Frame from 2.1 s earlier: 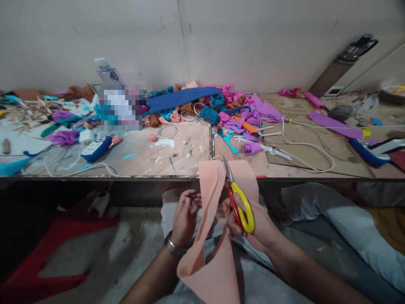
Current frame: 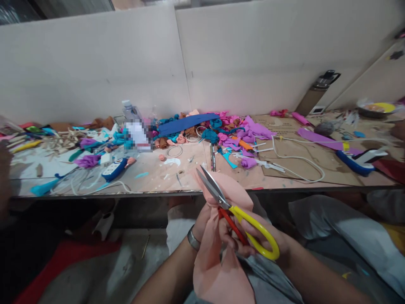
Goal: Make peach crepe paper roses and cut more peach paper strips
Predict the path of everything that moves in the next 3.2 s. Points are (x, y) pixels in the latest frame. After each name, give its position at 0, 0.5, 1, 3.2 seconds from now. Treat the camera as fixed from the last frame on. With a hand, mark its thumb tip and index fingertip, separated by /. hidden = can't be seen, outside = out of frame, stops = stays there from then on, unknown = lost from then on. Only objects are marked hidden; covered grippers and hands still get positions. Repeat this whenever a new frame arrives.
scissors with yellow and red handles: (234, 213) (249, 153) (245, 144) (258, 144)
peach crepe paper strip: (210, 236) (178, 173) (88, 30) (205, 164)
folded peach crepe paper strip: (235, 191) (192, 166) (162, 96) (186, 135)
right hand: (240, 221)/(212, 211) (246, 157)/(241, 141) (250, 143)/(253, 139) (258, 143)/(265, 141)

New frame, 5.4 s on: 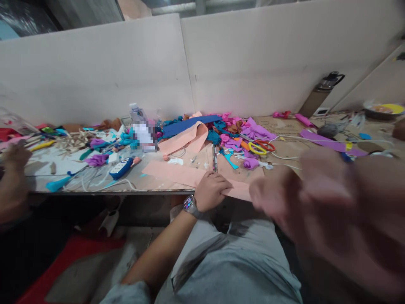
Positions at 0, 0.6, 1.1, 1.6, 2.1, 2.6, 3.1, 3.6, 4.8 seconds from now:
peach crepe paper strip: (193, 177) (196, 179) (227, 175) (200, 173) (202, 166) (201, 172) (200, 174) (189, 180) (182, 180)
left hand: (227, 189)/(233, 190) (221, 190)/(229, 190) (185, 180)/(182, 186) unknown
right hand: (288, 211)/(273, 183) (234, 204)/(232, 187) (273, 166)/(273, 168) (252, 166)/(251, 167) (251, 166)/(250, 166) (257, 164)/(256, 164) (251, 168)/(251, 168) (239, 168)/(241, 175) (242, 174)/(239, 173)

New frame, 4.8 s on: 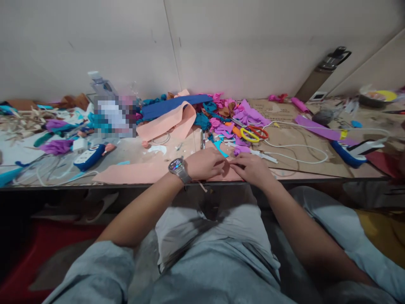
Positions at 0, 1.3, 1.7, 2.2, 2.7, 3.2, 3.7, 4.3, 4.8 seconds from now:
peach crepe paper strip: (163, 172) (167, 171) (172, 170) (170, 169) (172, 167) (171, 166) (170, 166) (170, 166) (166, 167)
left hand: (224, 169)/(222, 167) (225, 173)/(227, 161) (224, 173)/(225, 168) (222, 172)/(231, 164) (221, 172)/(230, 161) (220, 172)/(228, 160) (221, 172)/(229, 164) stops
right hand: (232, 164)/(228, 163) (233, 165)/(229, 165) (234, 163)/(230, 164) (233, 162)/(231, 161) (233, 164)/(227, 162) (232, 164)/(225, 163) (232, 166)/(227, 165) (242, 169)/(231, 165) (238, 164)/(233, 163)

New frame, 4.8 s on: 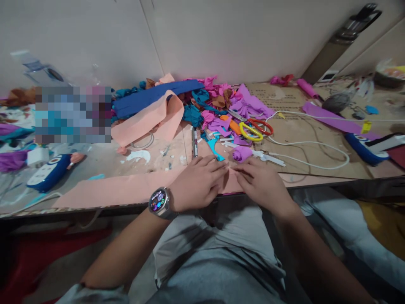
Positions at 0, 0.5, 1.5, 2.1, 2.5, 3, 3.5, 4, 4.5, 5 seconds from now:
peach crepe paper strip: (149, 184) (145, 187) (163, 172) (165, 172) (166, 172) (165, 171) (165, 171) stops
left hand: (220, 185)/(230, 171) (218, 171)/(217, 169) (201, 129)/(197, 131) (202, 130)/(199, 134) (202, 131)/(199, 134) (203, 135)/(200, 129) (200, 134)/(199, 129) (199, 130)/(197, 128) (201, 133)/(198, 130) (201, 130)/(199, 128)
right hand: (238, 173)/(232, 169) (230, 173)/(229, 168) (200, 134)/(201, 134) (201, 132)/(204, 133) (202, 130)/(201, 129) (206, 131)/(201, 130) (208, 131)/(202, 130) (208, 132)/(201, 131) (204, 130)/(202, 129) (203, 132)/(202, 130)

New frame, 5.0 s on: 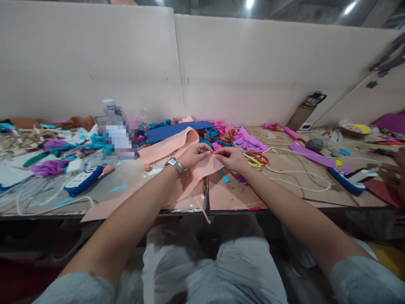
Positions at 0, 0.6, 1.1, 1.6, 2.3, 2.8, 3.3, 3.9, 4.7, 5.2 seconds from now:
peach crepe paper strip: (181, 183) (180, 185) (179, 185) (179, 185) (179, 185) (173, 179) (176, 164) (175, 156) (167, 158) (160, 157)
left hand: (214, 154)/(211, 154) (215, 155)/(211, 157) (215, 156)/(212, 158) (215, 154)/(211, 157) (213, 155)/(210, 157) (203, 164)/(196, 162) unknown
right hand: (215, 156)/(214, 155) (219, 148)/(217, 155) (214, 156)/(214, 158) (217, 153)/(217, 156) (216, 154)/(216, 156) (222, 148)/(222, 149) (232, 138)/(231, 140) (227, 143)/(226, 145) (217, 151)/(218, 152) (218, 151)/(219, 152)

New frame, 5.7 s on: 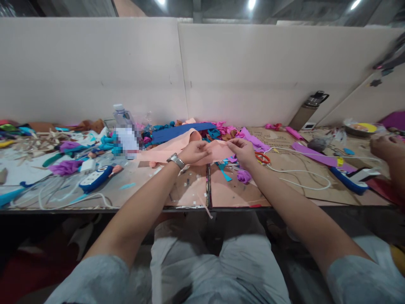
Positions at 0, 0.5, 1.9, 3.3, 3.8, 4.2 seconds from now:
peach crepe paper strip: (166, 155) (178, 160) (160, 169) stops
left hand: (213, 152)/(206, 152) (198, 153)/(193, 156) (217, 152)/(214, 153) stops
right hand: (226, 143)/(226, 144) (226, 145)/(226, 147) (219, 153)/(219, 152) stops

